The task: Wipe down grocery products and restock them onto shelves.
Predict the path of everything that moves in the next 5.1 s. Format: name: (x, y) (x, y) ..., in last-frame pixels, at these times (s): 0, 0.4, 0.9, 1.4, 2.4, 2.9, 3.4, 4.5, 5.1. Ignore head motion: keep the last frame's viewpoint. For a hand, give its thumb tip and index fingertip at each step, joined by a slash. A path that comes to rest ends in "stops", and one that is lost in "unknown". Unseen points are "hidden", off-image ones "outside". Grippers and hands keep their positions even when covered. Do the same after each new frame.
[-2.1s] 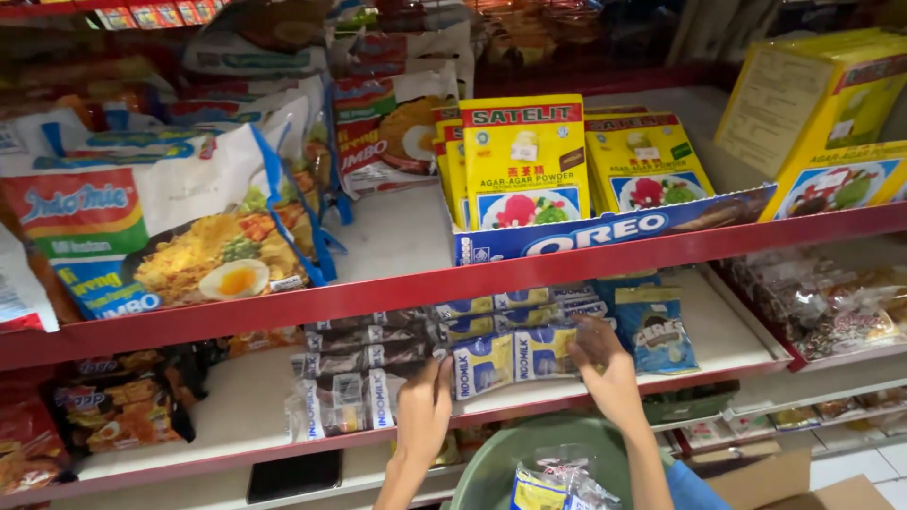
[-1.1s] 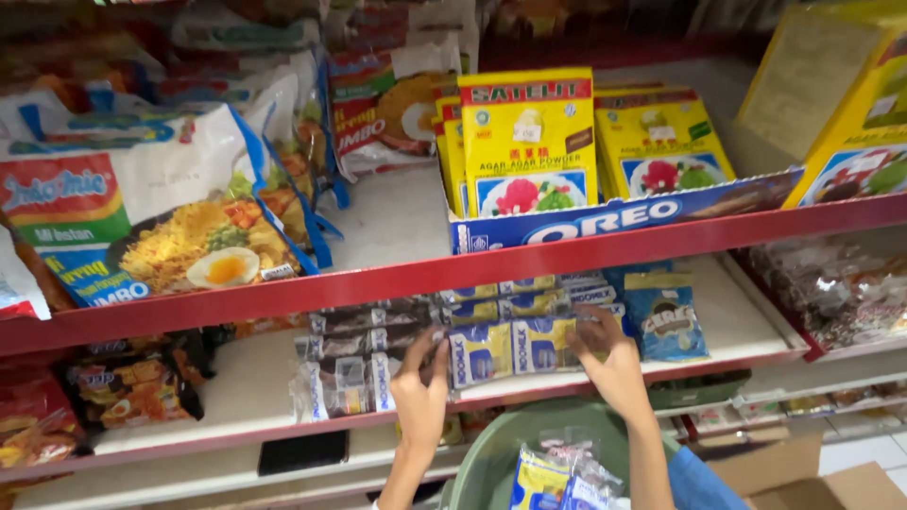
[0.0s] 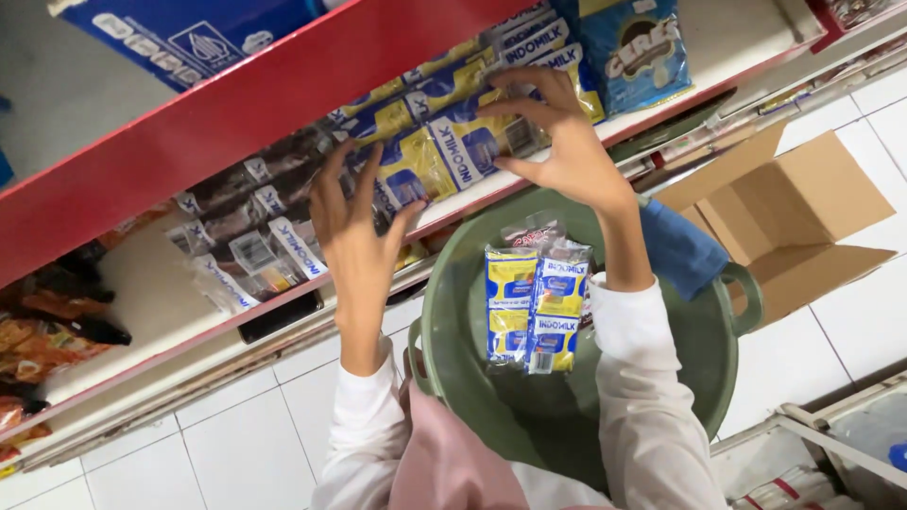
yellow and blue Indomilk sachet pack: (557, 312) (557, 312) (557, 312) (571, 312) (597, 292) (602, 287) (598, 285) (592, 299) (528, 240)
left hand: (422, 207)/(375, 150) (414, 182)/(376, 136) (561, 275)/(562, 235) (573, 271)/(581, 241) (516, 314)/(528, 278) (507, 279)/(531, 284) (501, 278)/(528, 277) (525, 320)/(536, 286) (418, 282)/(421, 243)
right hand: (503, 164)/(486, 118) (496, 151)/(497, 107) (589, 225)/(585, 219) (569, 353)/(584, 340) (696, 275)/(669, 256) (706, 263)/(682, 248) (701, 265)/(679, 258) (687, 288)/(703, 286) (626, 249)/(638, 203)

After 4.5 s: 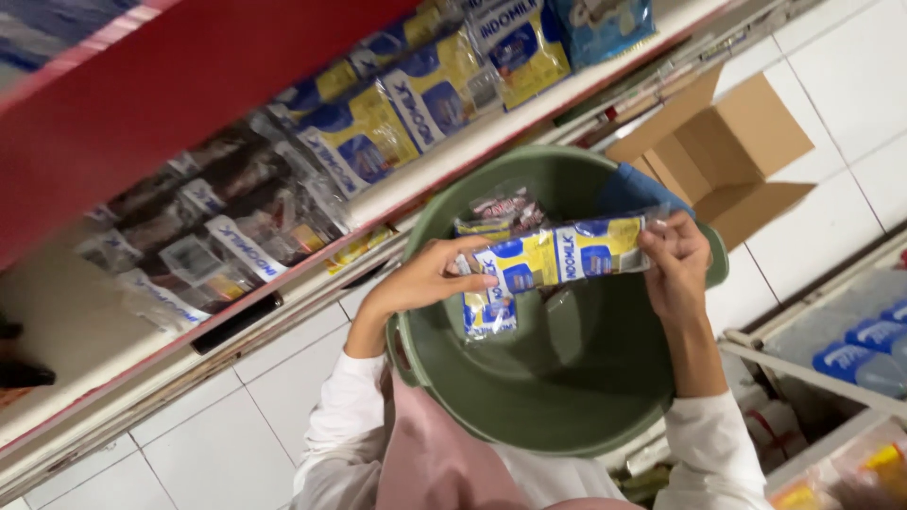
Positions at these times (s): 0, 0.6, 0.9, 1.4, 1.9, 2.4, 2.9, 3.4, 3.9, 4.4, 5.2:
yellow and blue Indomilk sachet pack: (556, 256) (481, 203) (420, 154) (416, 160) (401, 162) (396, 162) (393, 155) (389, 136) (393, 128) (397, 119) (397, 119)
yellow and blue Indomilk sachet pack: (488, 309) (488, 309) (488, 309) (488, 309) (488, 309) (488, 309) (488, 309) (488, 309) (488, 309) (486, 281) (485, 278)
left hand: (492, 285)/(499, 249) (374, 255)/(372, 211) (323, 220)/(308, 190) (332, 222)/(313, 189) (321, 222)/(259, 185) (346, 218)/(318, 160) (339, 205)/(314, 152) (327, 189)/(305, 129) (348, 169)/(317, 125) (491, 232)/(498, 204) (504, 240)/(506, 225)
right hand: (646, 236)/(660, 233) (589, 200)/(598, 150) (517, 132)/(522, 89) (498, 139)/(501, 95) (479, 143)/(499, 53) (453, 162)/(428, 116) (443, 150)/(420, 108) (433, 133)/(412, 89) (454, 144)/(434, 91) (525, 310)/(547, 285) (501, 298)/(513, 298)

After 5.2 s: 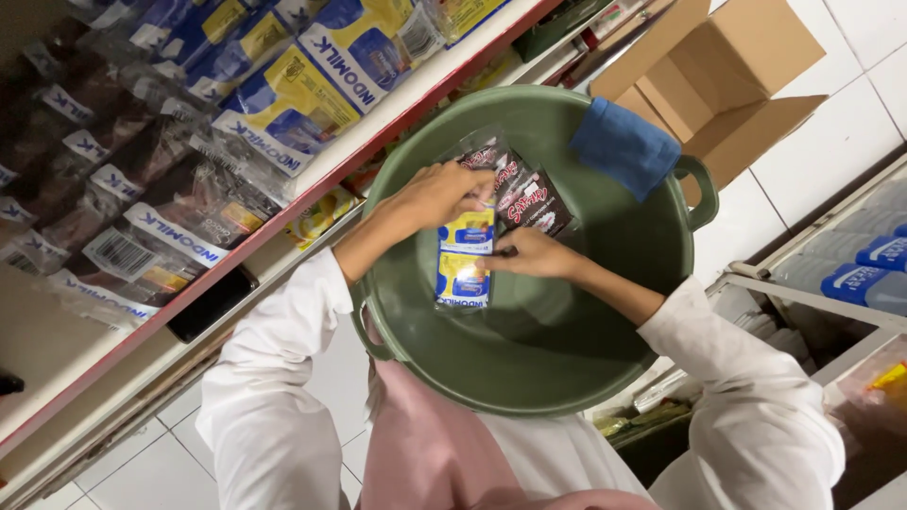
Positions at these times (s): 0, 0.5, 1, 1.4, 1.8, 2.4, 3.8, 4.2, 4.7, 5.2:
yellow and blue Indomilk sachet pack: (465, 249) (518, 218) (585, 139) (559, 143) (537, 161) (547, 157) (364, 125) (364, 120) (368, 125) (345, 120)
left hand: (479, 208)/(479, 193) (515, 177)/(516, 139) (505, 171)/(509, 134) (480, 142)/(475, 124) (468, 143)/(469, 137) (451, 138)/(458, 138) (280, 217)/(261, 194) (288, 212)/(269, 197) (288, 210)/(274, 199) (267, 190)/(240, 186)
right hand: (484, 268)/(498, 267) (540, 195)/(529, 187) (673, 129)/(652, 118) (646, 131)/(615, 119) (592, 166)/(579, 143) (635, 145)/(608, 159) (452, 94)/(440, 76) (455, 83)/(448, 69) (451, 89)/(449, 53) (425, 68)/outside

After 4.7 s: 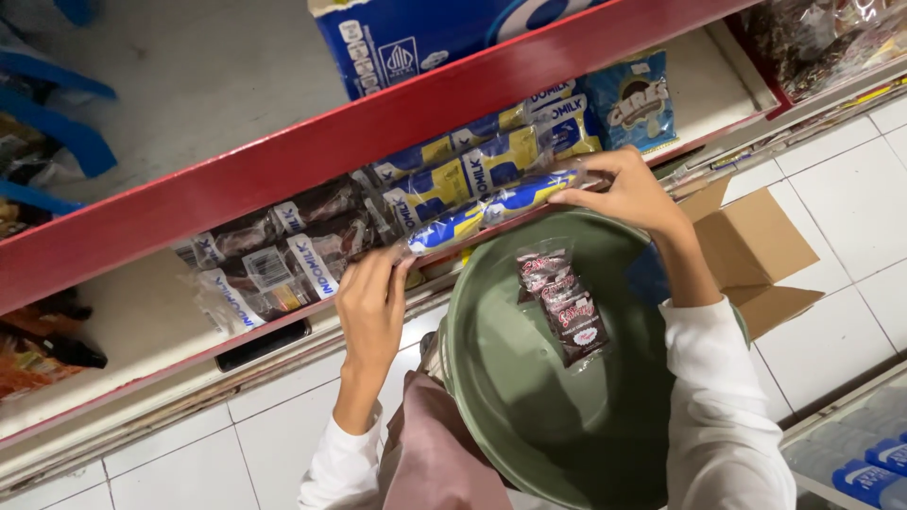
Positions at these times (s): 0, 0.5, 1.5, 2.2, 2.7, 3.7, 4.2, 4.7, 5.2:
yellow and blue Indomilk sachet pack: (489, 211) (482, 205) (517, 198) stops
green plastic basin: (584, 361) (584, 361) (584, 361) (578, 350) (569, 347) (703, 444) (704, 461) (684, 462) (682, 456)
blue cloth: (648, 276) (648, 276) (648, 276) (672, 269) (761, 439) outside outside outside outside
left hand: (407, 261)/(401, 250) (403, 241)/(383, 233) (456, 244)/(461, 221) (505, 338)/(474, 349) (461, 305)/(444, 259) (617, 432)/(625, 363) (618, 450)/(628, 385) (617, 437)/(637, 389) (606, 436)/(624, 376)
right hand: (555, 200)/(558, 173) (549, 182)/(559, 117) (597, 221)/(597, 190) (683, 276)/(694, 248) (824, 409)/(779, 410) outside outside outside outside

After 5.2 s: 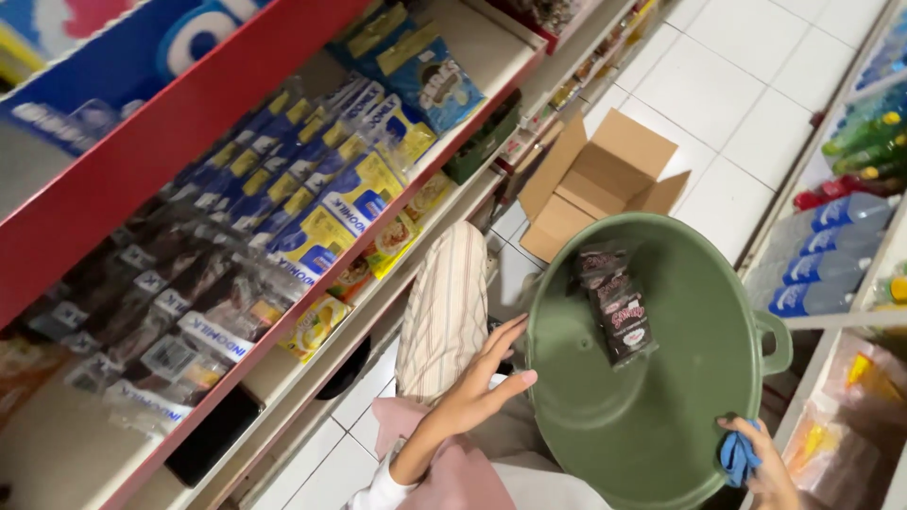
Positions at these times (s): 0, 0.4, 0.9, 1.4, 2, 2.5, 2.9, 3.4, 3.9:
green plastic basin: (645, 361) (642, 360) (627, 356) (627, 362) (621, 369) (616, 354) (604, 345) (626, 367) (664, 346)
blue cloth: (738, 455) (736, 448) (722, 441) (714, 466) (701, 476) (711, 458) (697, 443) (716, 469) hidden
left hand: (531, 378)/(526, 320) (525, 384)/(522, 326) (517, 367)/(510, 321) (523, 338)/(520, 303) (528, 337)/(529, 303) (507, 331)/(512, 297) (499, 311)/(502, 286) (499, 295)/(508, 291) (534, 342)/(519, 324)
right hand: (732, 421)/(728, 416) (736, 412)/(726, 410) (718, 407)/(709, 406) (714, 427)/(710, 427) (695, 440)/(697, 441) (710, 422)/(702, 427) (693, 410)/(689, 412) (720, 435)/(717, 431) (792, 400)/(790, 383)

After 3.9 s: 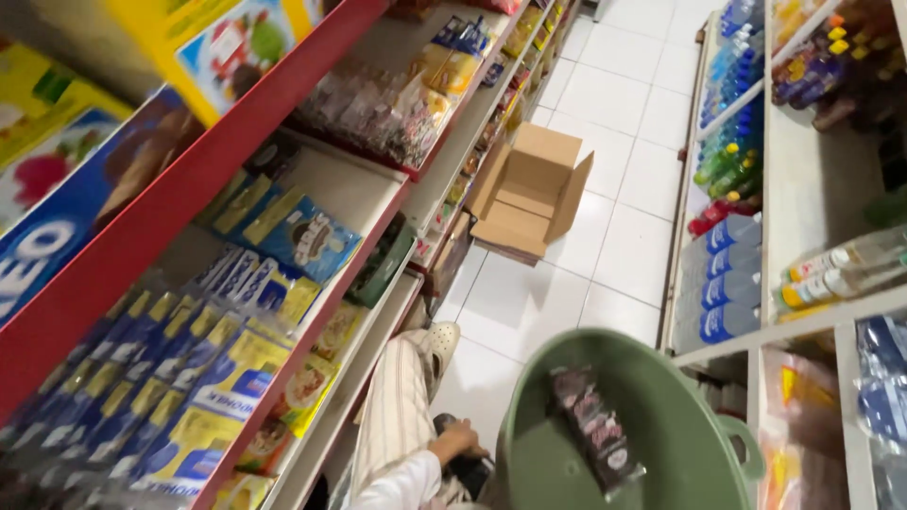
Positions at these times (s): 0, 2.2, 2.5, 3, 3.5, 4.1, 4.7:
green plastic basin: (624, 432) hidden (657, 320) (652, 276) (596, 240) (549, 218) (523, 157)
blue cloth: hidden hidden hidden (774, 302) (731, 247) (677, 210) (577, 176)
left hand: (491, 456)/(474, 436) (574, 311)/(573, 317) (577, 258)/(579, 262) (512, 242)/(523, 234) (494, 241)/(463, 207) (442, 245)/(413, 214) (471, 234)/(447, 197)

